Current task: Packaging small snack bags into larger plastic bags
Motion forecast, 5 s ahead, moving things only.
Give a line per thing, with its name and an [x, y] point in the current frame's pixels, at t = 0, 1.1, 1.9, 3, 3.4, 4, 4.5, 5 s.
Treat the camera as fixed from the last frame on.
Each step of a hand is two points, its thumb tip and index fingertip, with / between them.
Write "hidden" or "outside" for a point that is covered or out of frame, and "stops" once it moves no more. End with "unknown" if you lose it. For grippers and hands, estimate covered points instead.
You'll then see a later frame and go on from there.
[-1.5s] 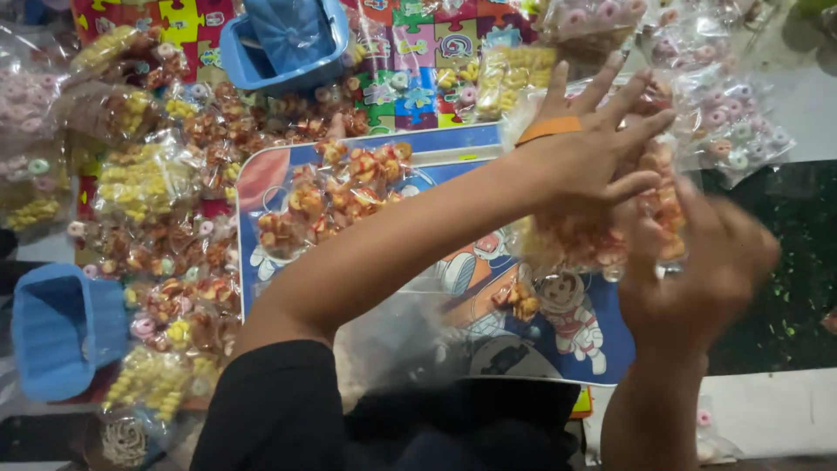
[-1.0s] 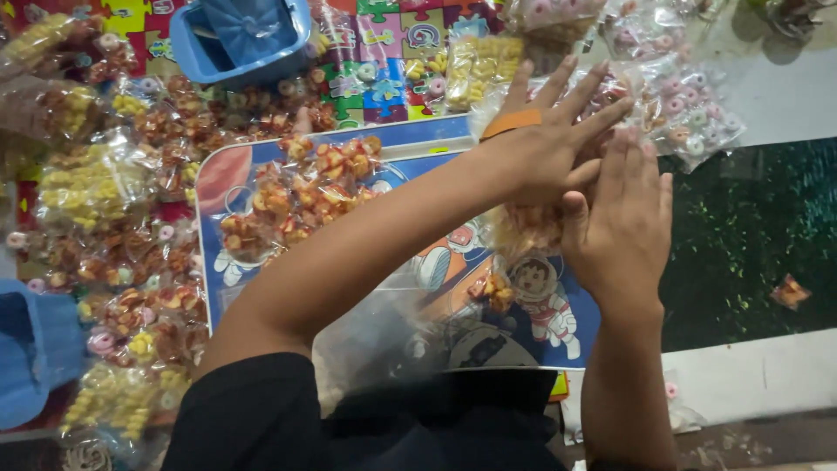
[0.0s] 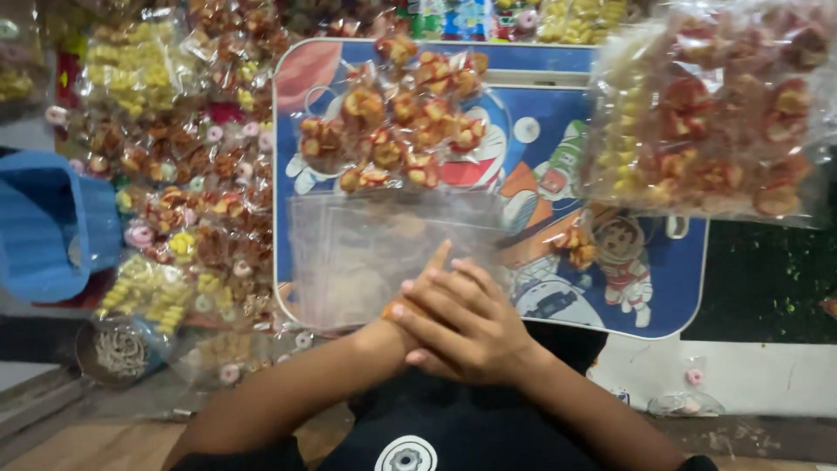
large clear plastic bag: [392, 255] [408, 262] [428, 259] [440, 258] [487, 258] [606, 299] [640, 352] [523, 308]
left hand: [506, 240]/[491, 222] [430, 271]/[435, 242] [424, 210]/[422, 206] [359, 278]/[346, 249] [347, 262]/[341, 238] [409, 274]/[380, 240] [334, 274]/[321, 244] [441, 321]/[446, 266]
right hand: [413, 355]/[400, 305] [482, 259]/[490, 244] [508, 255]/[523, 233] [534, 276]/[543, 280] [582, 284]/[593, 286] [698, 380]/[698, 359] [722, 444]/[676, 369] [614, 276]/[548, 261]

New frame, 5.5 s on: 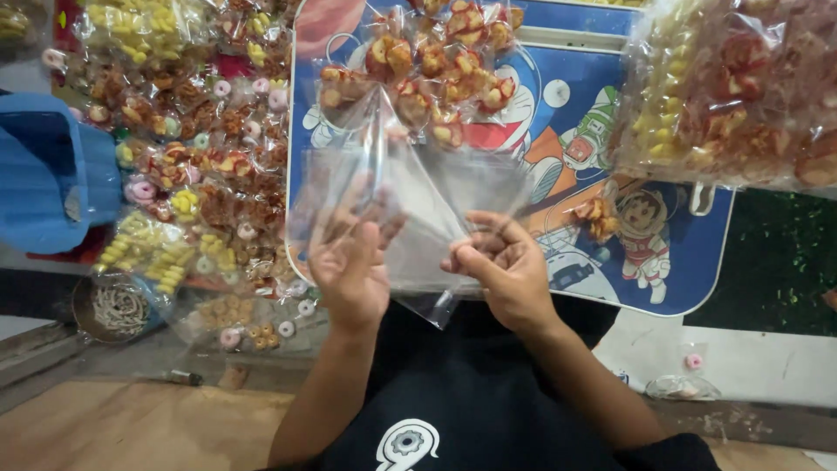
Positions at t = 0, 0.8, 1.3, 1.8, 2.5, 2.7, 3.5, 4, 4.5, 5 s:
large clear plastic bag: [399, 216] [415, 234] [417, 222] [416, 219] [417, 220] [420, 219] [422, 225] [417, 258] [434, 221] [431, 265]
small orange-red snack packet: [596, 217] [596, 217] [596, 217] [596, 217] [612, 225] [539, 269] [477, 236] [451, 234] [465, 219] [453, 249]
left hand: [365, 226]/[348, 202] [384, 241]/[355, 216] [450, 261]/[457, 235] [449, 284]/[456, 249] [463, 262]/[470, 236] [466, 257]/[474, 239] [487, 273]/[499, 248] [496, 291]/[509, 254] [487, 287]/[485, 283] [508, 326]/[510, 329]
right hand: [460, 255]/[472, 213] [463, 251]/[475, 246] [467, 252]/[471, 226] [482, 237]/[513, 189] [577, 232]/[608, 205] [532, 280]/[544, 227] [496, 259]/[492, 250] [479, 268]/[475, 258] [486, 263]/[473, 253] [492, 289]/[473, 273]

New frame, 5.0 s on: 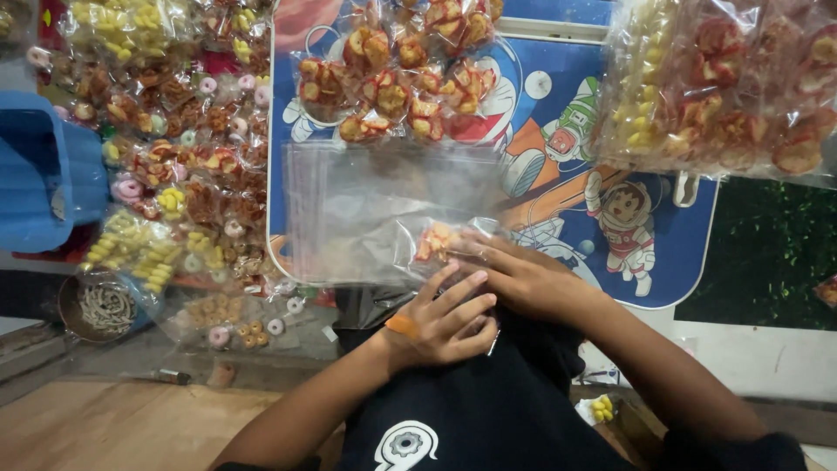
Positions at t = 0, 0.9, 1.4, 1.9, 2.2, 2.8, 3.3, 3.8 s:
large clear plastic bag: [412, 259] [444, 234] [436, 246] [421, 242] [432, 250] [420, 230] [414, 233] [411, 238]
small orange-red snack packet: [435, 243] [470, 230] [434, 234] [412, 212] [429, 221] [417, 187] [401, 183] [385, 181]
left hand: [489, 319]/[492, 323] [482, 309]/[498, 308] [493, 329]/[497, 339] [489, 343]/[504, 347] [417, 247]/[405, 214] [392, 239]/[373, 180] [381, 220]/[354, 164] [374, 214]/[348, 157]
right hand: [473, 283]/[454, 267] [486, 292]/[468, 256] [468, 306]/[447, 265] [448, 283]/[421, 252] [459, 281]/[436, 254] [429, 270]/[424, 218] [417, 267]/[407, 221] [408, 265]/[392, 225]

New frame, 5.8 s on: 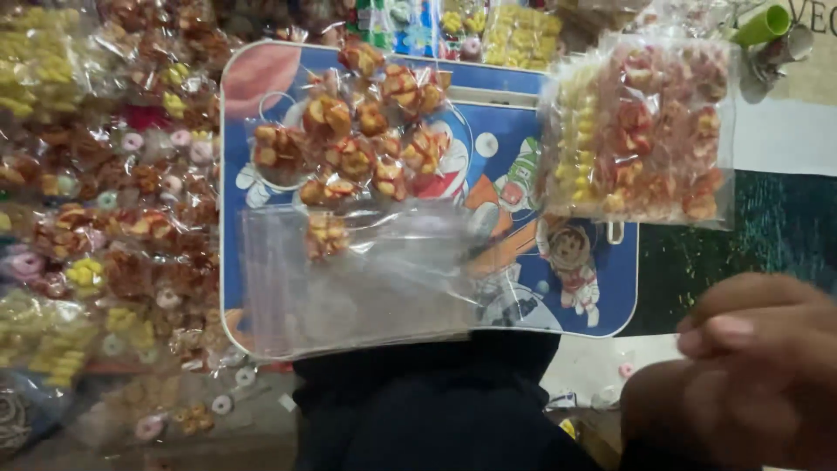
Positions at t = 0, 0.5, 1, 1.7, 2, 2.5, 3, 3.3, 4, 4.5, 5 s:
large clear plastic bag: [373, 272] [373, 272] [373, 272] [376, 274] [379, 273] [390, 271] [375, 279] [374, 276] [378, 277] stops
small orange-red snack packet: [392, 178] [392, 178] [393, 177] [485, 219] [546, 264] [452, 284] [403, 304] [397, 283] [374, 277] [357, 281] [353, 278]
left hand: [278, 426]/[293, 389] [123, 302]/[118, 286] unknown
right hand: [705, 358]/[723, 324] [574, 276]/[560, 275] [385, 201]/[396, 166] [489, 237]/[497, 205] [555, 274]/[555, 246] [488, 304]/[469, 284] [439, 311]/[421, 302] [429, 305]/[409, 268] [425, 313]/[394, 290] [410, 328]/[373, 292] [394, 329]/[367, 289]

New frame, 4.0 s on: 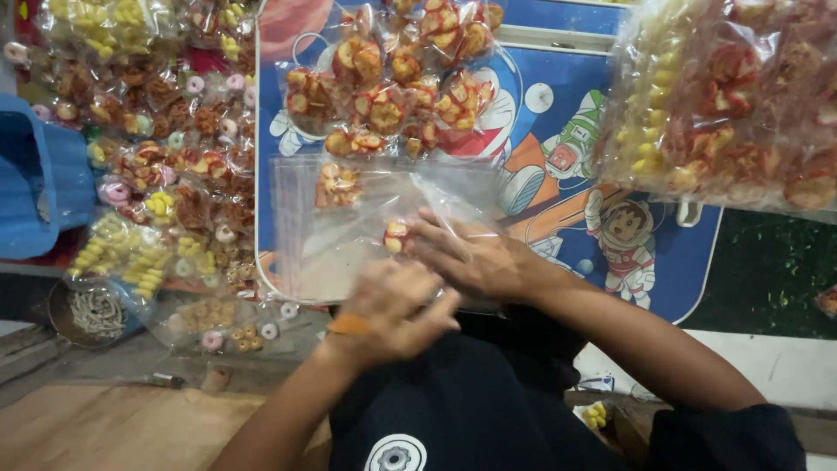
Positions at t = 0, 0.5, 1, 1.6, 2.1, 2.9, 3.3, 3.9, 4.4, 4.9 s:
small orange-red snack packet: [337, 186] [337, 186] [337, 186] [335, 207] [332, 204] [332, 204] [334, 212] [324, 205] stops
small orange-red snack packet: [398, 235] [379, 240] [376, 236] [358, 256] [354, 258] [352, 263] [355, 267] [340, 251] [329, 231] [323, 227]
left hand: [449, 308]/[446, 292] [462, 323]/[461, 321] [320, 223]/[322, 206] [325, 219]/[330, 203] [331, 222]/[333, 198] [326, 226]/[333, 196] [328, 231]/[331, 197] [443, 336]/[445, 326] [448, 343]/[444, 337] [423, 332]/[427, 332]
right hand: [441, 278]/[413, 251] [424, 292]/[390, 252] [409, 290]/[385, 247] [393, 275]/[361, 250] [393, 280]/[361, 259] [382, 297]/[350, 258] [374, 291]/[355, 276] [370, 284]/[350, 266] [365, 282]/[338, 247] [366, 273]/[337, 239]

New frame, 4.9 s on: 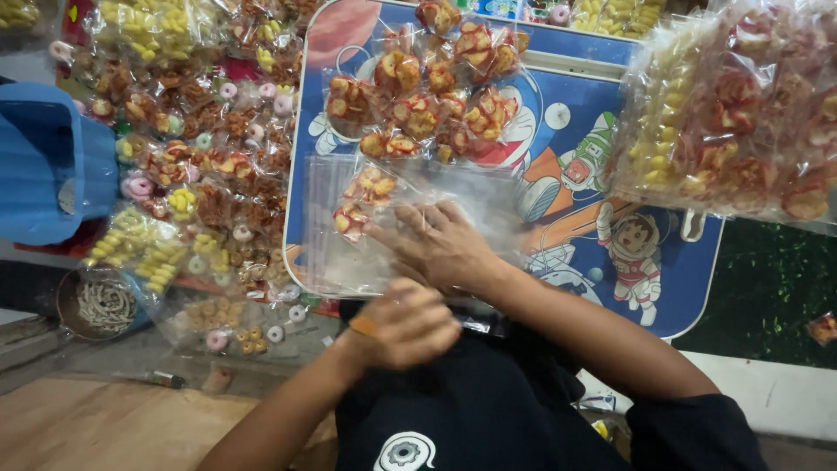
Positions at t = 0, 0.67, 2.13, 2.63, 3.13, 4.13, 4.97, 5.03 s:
small red snack packet: hidden hidden hidden hidden hidden [464, 247] [517, 260] [510, 265]
left hand: [447, 321]/[450, 322] [368, 210]/[373, 191] unknown
right hand: [392, 265]/[369, 230] [424, 294]/[400, 254] [582, 282]/[578, 279] [587, 273]/[581, 272] [592, 260]/[586, 259] [497, 276]/[500, 234] [509, 264]/[507, 239] [504, 266]/[498, 237]

